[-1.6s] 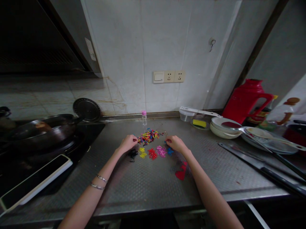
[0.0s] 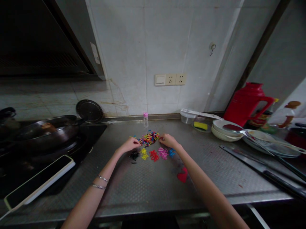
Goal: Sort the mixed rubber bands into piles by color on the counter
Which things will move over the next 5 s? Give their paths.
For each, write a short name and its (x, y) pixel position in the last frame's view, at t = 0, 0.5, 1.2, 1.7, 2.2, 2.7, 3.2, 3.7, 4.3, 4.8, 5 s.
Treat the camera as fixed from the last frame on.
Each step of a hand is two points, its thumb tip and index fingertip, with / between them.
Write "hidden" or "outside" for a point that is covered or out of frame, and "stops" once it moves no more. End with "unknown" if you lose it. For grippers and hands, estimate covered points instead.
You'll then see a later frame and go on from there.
red rubber band: hidden hidden hidden hidden hidden hidden hidden (142, 142) (142, 141) (152, 151) (154, 152)
left hand: (140, 145)/(141, 147) (140, 142)/(138, 147) (140, 142)/(137, 147) (140, 142)/(138, 146) (140, 143)/(138, 147) (139, 142)/(138, 146) (133, 141)/(134, 142) (140, 145)/(143, 144) (141, 142)/(142, 143) (152, 152)/(153, 152) (153, 153)/(155, 153)
right hand: (161, 141)/(159, 140) (163, 139)/(161, 139) (161, 138)/(161, 138) (163, 138)/(161, 136) (163, 138)/(161, 138) (164, 136)/(160, 132) (159, 146)/(152, 143) (158, 144)/(156, 145) (161, 141)/(159, 141) stops

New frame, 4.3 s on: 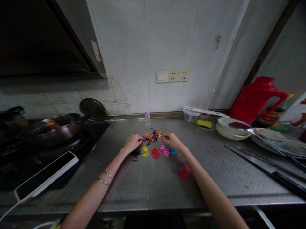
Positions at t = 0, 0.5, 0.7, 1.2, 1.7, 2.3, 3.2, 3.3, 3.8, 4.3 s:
red rubber band: (143, 139) (153, 149) (155, 150) hidden hidden hidden hidden hidden hidden hidden
black rubber band: hidden hidden hidden hidden (156, 140) (158, 139) (137, 155) (137, 155) hidden hidden
left hand: (142, 140)/(143, 140) (153, 150)/(154, 150) (154, 151)/(156, 151) (139, 140)/(140, 141) (136, 140)/(137, 141) (136, 141)/(137, 141) (134, 140)/(135, 141) (135, 140)/(136, 140) (147, 145)/(148, 145) (147, 143)/(148, 144)
right hand: (163, 139)/(160, 139) (164, 139)/(161, 139) (164, 140)/(161, 138) (158, 142)/(157, 140) (156, 140)/(159, 139) (159, 139)/(159, 139) (138, 156)/(138, 157) (140, 157)/(138, 156) (165, 151)/(163, 150) (169, 152)/(166, 151)

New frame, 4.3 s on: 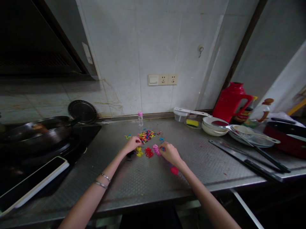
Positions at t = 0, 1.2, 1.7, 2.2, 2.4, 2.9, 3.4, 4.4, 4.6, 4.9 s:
black rubber band: hidden (144, 144) (144, 142) (132, 149) (127, 151) hidden hidden hidden hidden hidden
right hand: (161, 150)/(159, 149) (161, 151)/(158, 151) (161, 151)/(159, 151) (161, 148)/(159, 148) (160, 143)/(158, 142) (156, 136)/(153, 134) (155, 136)/(153, 134) (148, 141)/(144, 135) (144, 146)/(137, 141) (144, 145)/(137, 142)

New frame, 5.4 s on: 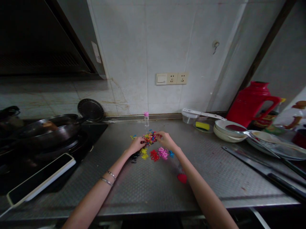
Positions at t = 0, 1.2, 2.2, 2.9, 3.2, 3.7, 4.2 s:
pink rubber band: (146, 142) (147, 139) (160, 146) hidden hidden hidden hidden
blue rubber band: hidden (160, 135) (162, 135) (167, 142) (171, 153) hidden hidden
left hand: (146, 144)/(148, 143) (147, 140)/(148, 140) (159, 146)/(160, 147) (145, 140)/(146, 141) (139, 139)/(140, 140) stops
right hand: (158, 137)/(154, 135) (164, 137)/(159, 135) (165, 136)/(161, 135) (170, 143)/(168, 144) (174, 157)/(170, 154) (177, 149)/(176, 150) (166, 136)/(166, 133)

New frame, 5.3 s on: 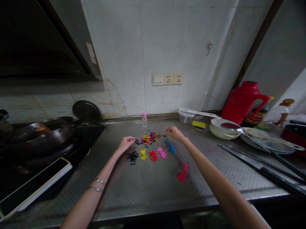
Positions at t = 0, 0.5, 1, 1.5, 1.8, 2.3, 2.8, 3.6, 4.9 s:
red rubber band: (165, 133) (152, 149) hidden hidden hidden hidden hidden hidden hidden
black rubber band: hidden hidden hidden hidden hidden (165, 135) (163, 133) (132, 153) hidden
left hand: (135, 140)/(136, 139) (136, 141)/(137, 140) (137, 142)/(138, 141) (151, 140)/(152, 140) (161, 136)/(162, 135) (164, 136)/(164, 136) (162, 133)/(162, 135) (131, 152)/(132, 153) (136, 144)/(137, 144)
right hand: (166, 132)/(166, 133) (153, 149)/(151, 149) (157, 150)/(155, 150) (180, 154)/(177, 154) (183, 159)/(180, 159) (183, 160)/(180, 161) (183, 160)/(180, 160) (184, 160)/(182, 160) (161, 140)/(158, 138)

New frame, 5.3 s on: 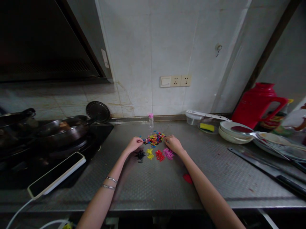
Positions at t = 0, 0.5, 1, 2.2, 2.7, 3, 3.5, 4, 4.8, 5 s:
yellow rubber band: (164, 139) (165, 140) (151, 146) hidden hidden hidden hidden hidden hidden hidden
yellow rubber band: hidden hidden hidden (140, 139) (143, 140) (148, 150) hidden hidden hidden hidden
blue rubber band: hidden hidden hidden hidden hidden hidden hidden (154, 145) (164, 141) (173, 142)
left hand: (143, 143)/(144, 143) (144, 144)/(145, 144) (142, 143)/(144, 143) (140, 141)/(140, 141) (143, 141)/(143, 142) (148, 150)/(149, 151) (145, 144)/(146, 145) (145, 144)/(146, 145) (145, 145)/(146, 146) (147, 146)/(147, 147)
right hand: (166, 141)/(164, 140) (167, 141)/(163, 138) (153, 147)/(149, 145) (167, 139)/(164, 137) (169, 140)/(166, 136) (169, 140)/(166, 138) (159, 145)/(157, 145) (156, 146)/(154, 146) (165, 142)/(163, 142) (175, 142)/(173, 142)

